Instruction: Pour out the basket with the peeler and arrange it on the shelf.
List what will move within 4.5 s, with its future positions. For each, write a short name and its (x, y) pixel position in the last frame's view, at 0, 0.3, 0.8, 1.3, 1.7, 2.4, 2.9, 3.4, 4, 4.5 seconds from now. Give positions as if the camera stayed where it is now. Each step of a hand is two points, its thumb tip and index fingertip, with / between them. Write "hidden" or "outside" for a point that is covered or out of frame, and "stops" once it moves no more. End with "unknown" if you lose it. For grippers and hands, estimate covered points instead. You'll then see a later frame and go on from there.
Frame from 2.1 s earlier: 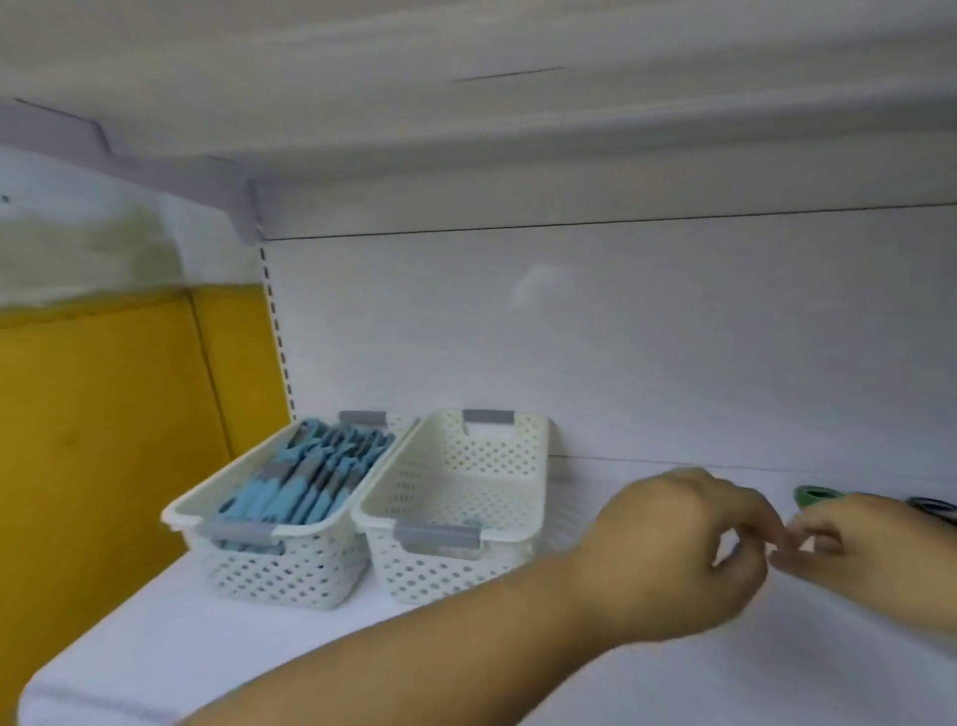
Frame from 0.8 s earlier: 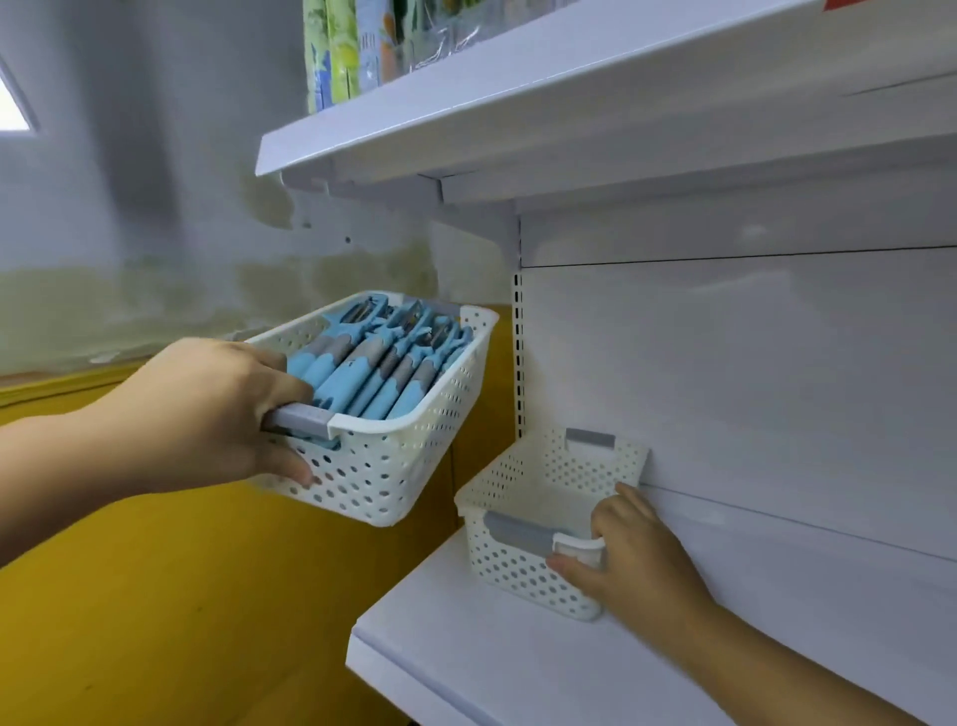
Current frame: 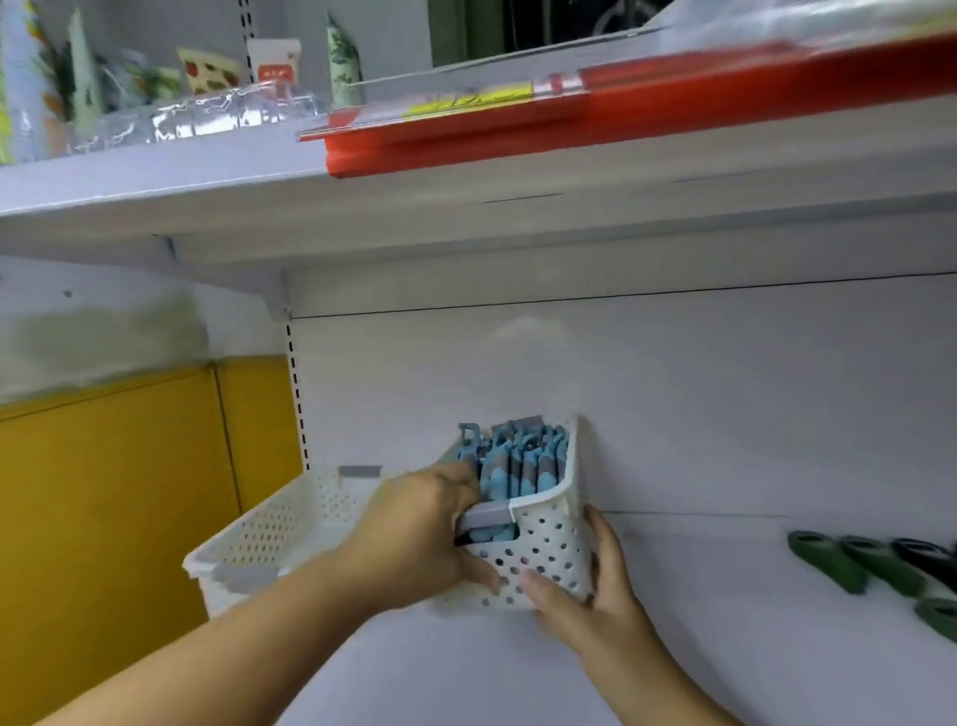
white perforated basket with grey handles: (516, 516) (585, 554) (549, 546) (560, 537) (599, 527) (773, 483) (450, 400) (300, 440) (307, 527) (291, 526)
bunch of blue peelers: (513, 461) (574, 510) (483, 550) (461, 570) (481, 587) (502, 589) (486, 567) stops
bunch of pink peelers: hidden hidden hidden (505, 551) (532, 590) (554, 587) (554, 587) (540, 585) (549, 580) (548, 534)
bunch of mint green peelers: hidden hidden hidden hidden (600, 624) (626, 598) (626, 598) (621, 559) (594, 591) (620, 574)
left hand: (506, 581)/(481, 529) (607, 619)/(591, 562) (471, 507)/(487, 520) (482, 557)/(470, 519) (508, 567)/(485, 522) (525, 551)/(497, 514) (475, 465)/(465, 467) (258, 503)/(263, 498) (280, 535)/(342, 501) (662, 642)/(642, 563)
right hand: (515, 599)/(566, 491) (584, 589)/(620, 525) (517, 556)/(560, 471) (531, 565)/(558, 488) (628, 604)/(588, 517) (828, 485)/(874, 427) (477, 474)/(514, 422) (497, 589)/(488, 555) (566, 572)/(557, 542) (613, 625)/(589, 568)

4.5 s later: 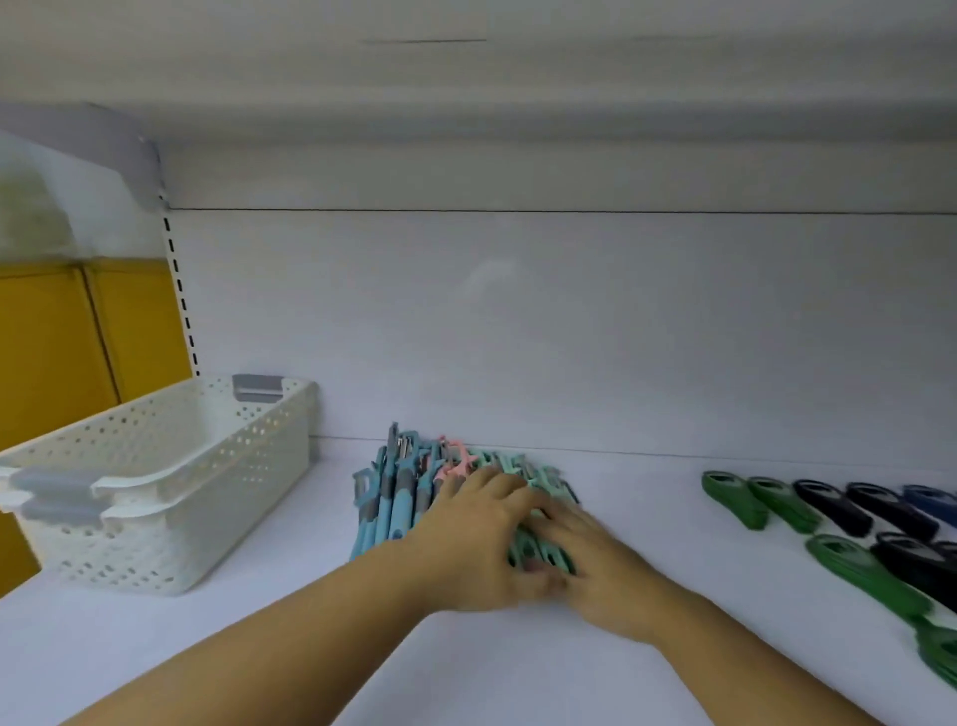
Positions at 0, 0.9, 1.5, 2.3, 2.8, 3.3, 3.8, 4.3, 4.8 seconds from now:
bunch of pink peelers: (452, 467) (417, 483) (434, 474) stops
bunch of mint green peelers: (531, 509) (615, 519) (616, 508) (666, 517) (660, 513) (662, 506) stops
left hand: (558, 577)/(550, 498) (533, 565)/(525, 509) (610, 559)/(583, 536) (728, 602)/(695, 516) (722, 591)/(683, 515) (741, 599)/(667, 485) (515, 482)/(506, 472) (446, 567)/(439, 525) (444, 571)/(446, 520)
right hand: (515, 559)/(498, 503) (621, 524)/(617, 498) (631, 522)/(615, 507) (697, 521)/(682, 507) (694, 512)/(674, 501) (676, 505)/(678, 525) (589, 493)/(582, 503) (491, 531)/(526, 546) (511, 550)/(528, 552)

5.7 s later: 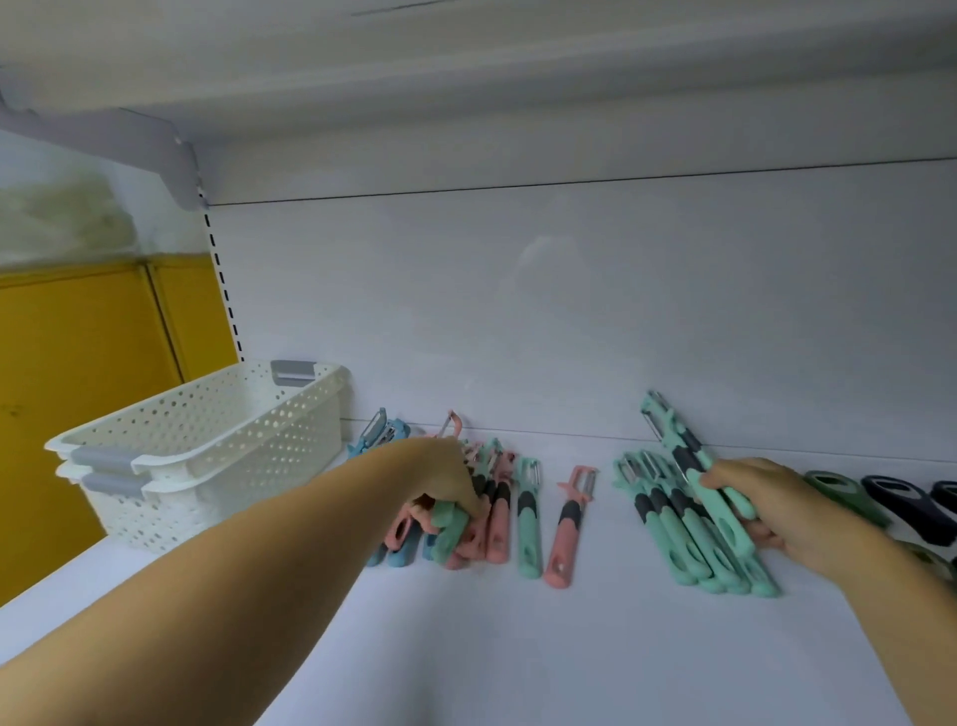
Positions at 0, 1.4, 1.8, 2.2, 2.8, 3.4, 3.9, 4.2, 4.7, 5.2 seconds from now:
bunch of mint green peelers: (691, 516) (699, 504) (702, 511) (711, 514) (689, 520) (691, 521) (705, 520) (699, 521) (703, 515) (712, 514)
left hand: (489, 511)/(460, 482) (656, 508)/(675, 481) (654, 520)/(676, 482) (704, 524)/(687, 449) (522, 465)/(526, 463) (543, 486)/(518, 490) (691, 490)/(656, 511) (682, 501)/(655, 474) (658, 506)/(664, 453) (705, 513)/(691, 463)
right hand: (700, 482)/(716, 498) (691, 511)/(699, 522) (724, 503)/(730, 518) (723, 498)/(740, 519) (712, 497)/(729, 523) (715, 496)/(729, 519) (713, 494)/(728, 523) (724, 491)/(733, 523) (731, 490)/(730, 510) (748, 480)/(776, 513)

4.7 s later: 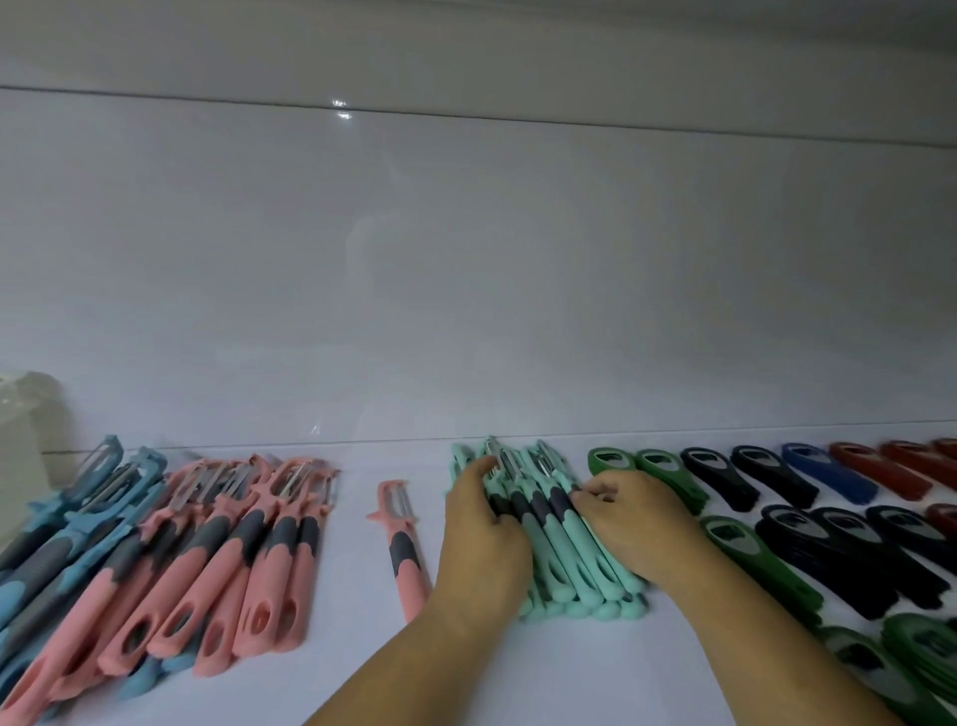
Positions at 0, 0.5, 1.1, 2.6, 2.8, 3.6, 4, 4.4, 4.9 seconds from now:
bunch of pink peelers: (194, 566) (194, 566) (194, 566) (194, 566) (194, 566) (183, 566) (216, 553) (333, 552) (305, 557)
left hand: (498, 522)/(505, 455) (548, 527)/(533, 464) (538, 510)/(497, 474) (559, 522)/(526, 472) (561, 518)/(540, 471) (280, 553)/(280, 553) (311, 560)/(278, 528) (317, 526)/(322, 516) (192, 560)/(149, 542)
right hand: (573, 487)/(573, 509) (589, 475)/(617, 511) (548, 479)/(558, 492) (581, 492)/(606, 531) (584, 489)/(591, 522) (396, 567)/(401, 583) (384, 561)/(396, 555) (394, 534)/(393, 511) (290, 628)/(295, 551)

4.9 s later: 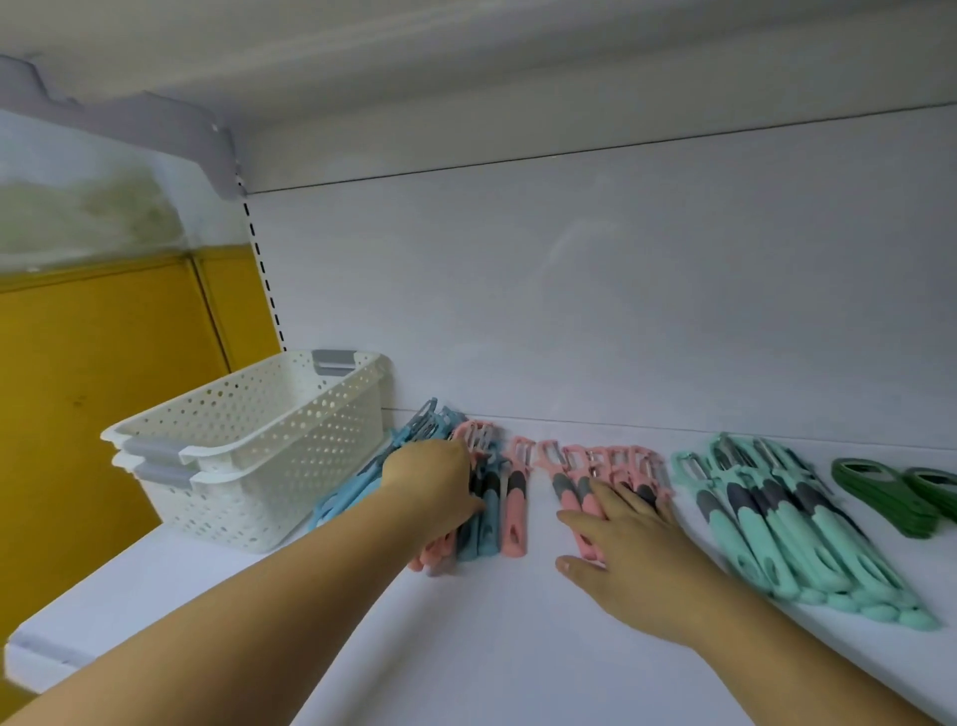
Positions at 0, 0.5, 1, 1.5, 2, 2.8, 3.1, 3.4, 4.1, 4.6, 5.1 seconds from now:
bunch of pink peelers: (561, 501) (551, 497) (573, 490) (587, 506) (599, 507) (604, 505) (606, 506) (603, 505) stops
left hand: (481, 489)/(454, 471) (487, 480)/(473, 443) (564, 455)/(540, 430) (571, 486)/(558, 501) (588, 464)/(579, 447) (630, 588)/(627, 479) (623, 589)/(616, 481) (657, 595)/(660, 493) (643, 579)/(654, 499) (642, 592)/(625, 441) (630, 600)/(628, 477)
right hand: (554, 549)/(549, 497) (573, 548)/(566, 489) (613, 472)/(586, 468) (593, 490)/(600, 481) (611, 492)/(613, 484) (626, 465)/(609, 459) (652, 508)/(617, 467) (642, 513)/(617, 480) (634, 511)/(642, 502) (651, 464)/(651, 464) (615, 500)/(608, 472)

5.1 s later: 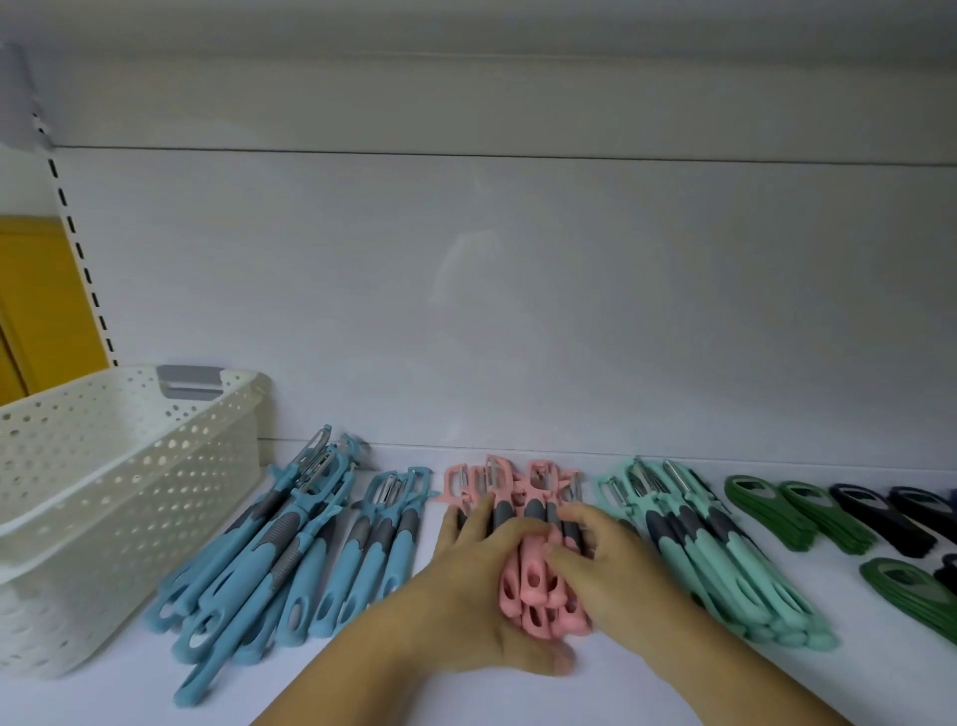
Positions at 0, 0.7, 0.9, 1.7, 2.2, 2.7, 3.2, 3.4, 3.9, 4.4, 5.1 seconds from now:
bunch of blue peelers: (284, 554) (284, 554) (284, 554) (284, 554) (284, 554) (284, 554) (284, 554) (284, 554) (284, 554) (284, 554) (307, 541)
left hand: (572, 666)/(559, 516) (502, 512)/(471, 478) (463, 507)/(464, 484) (561, 532)/(567, 502) (597, 669)/(580, 510) (596, 666)/(590, 528) (586, 638)/(548, 466) (579, 640)/(563, 503) (595, 643)/(586, 503) (583, 610)/(534, 453) (327, 627)/(316, 500)
right hand: (545, 542)/(539, 512) (526, 551)/(543, 490) (527, 546)/(541, 487) (549, 531)/(543, 477) (553, 526)/(542, 480) (585, 544)/(572, 516) (552, 506)/(543, 493) (546, 520)/(536, 500) (541, 532)/(538, 495) (548, 503)/(561, 451) (339, 527)/(351, 509)

